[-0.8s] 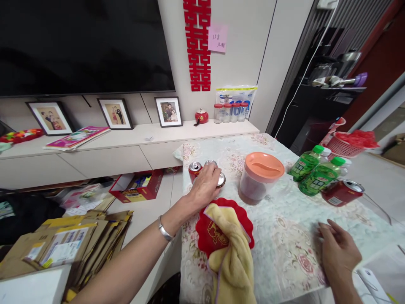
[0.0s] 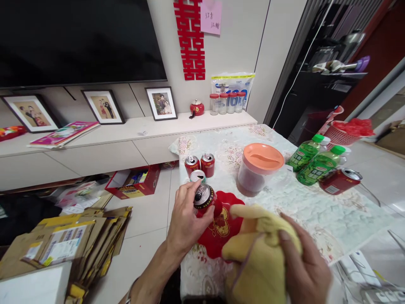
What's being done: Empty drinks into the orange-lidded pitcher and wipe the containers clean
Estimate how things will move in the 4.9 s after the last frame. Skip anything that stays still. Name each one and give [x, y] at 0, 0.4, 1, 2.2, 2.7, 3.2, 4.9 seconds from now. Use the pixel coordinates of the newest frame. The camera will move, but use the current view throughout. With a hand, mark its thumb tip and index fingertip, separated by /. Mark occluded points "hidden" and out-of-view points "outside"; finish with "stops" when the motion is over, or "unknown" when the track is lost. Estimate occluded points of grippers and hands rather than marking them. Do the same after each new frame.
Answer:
yellow cloth: [261, 258] [296, 243] [286, 273] stops
red soda can: [204, 201] [218, 212] [222, 211] [228, 208] [227, 209] [229, 210] [231, 212]
clear pitcher with orange lid: [258, 170] [258, 170] [258, 170] [282, 201] [272, 214] [264, 217] [253, 219]
left hand: [207, 201]/[203, 181] [219, 216]/[217, 194] [222, 217]/[218, 195] [227, 221]/[218, 196] [225, 220]/[213, 200] [229, 221]/[218, 201] [229, 221]/[217, 200]
right hand: [280, 232]/[279, 218] [290, 221]/[292, 212] [288, 173]/[283, 172] [332, 198]/[351, 223] [315, 209]/[316, 216] [296, 203]/[314, 222] [275, 208]/[295, 218]

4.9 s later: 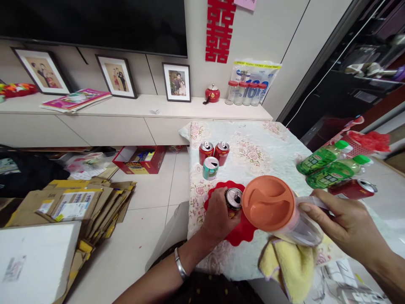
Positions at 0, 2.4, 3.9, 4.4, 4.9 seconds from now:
right hand: [301, 204]/[317, 217] [298, 204]/[314, 210] [295, 205]/[313, 211] [296, 205]/[312, 210] [294, 203]/[311, 208]

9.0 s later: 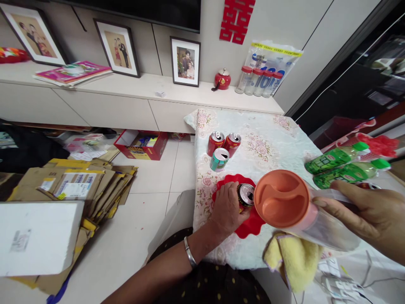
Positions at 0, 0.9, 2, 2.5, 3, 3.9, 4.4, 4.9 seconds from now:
right hand: [321, 203]/[336, 212] [320, 203]/[330, 208] [318, 204]/[335, 210] [318, 202]/[332, 208] [317, 203]/[331, 208] [319, 203]/[332, 208] [317, 203]/[331, 207] [319, 203]/[328, 206]

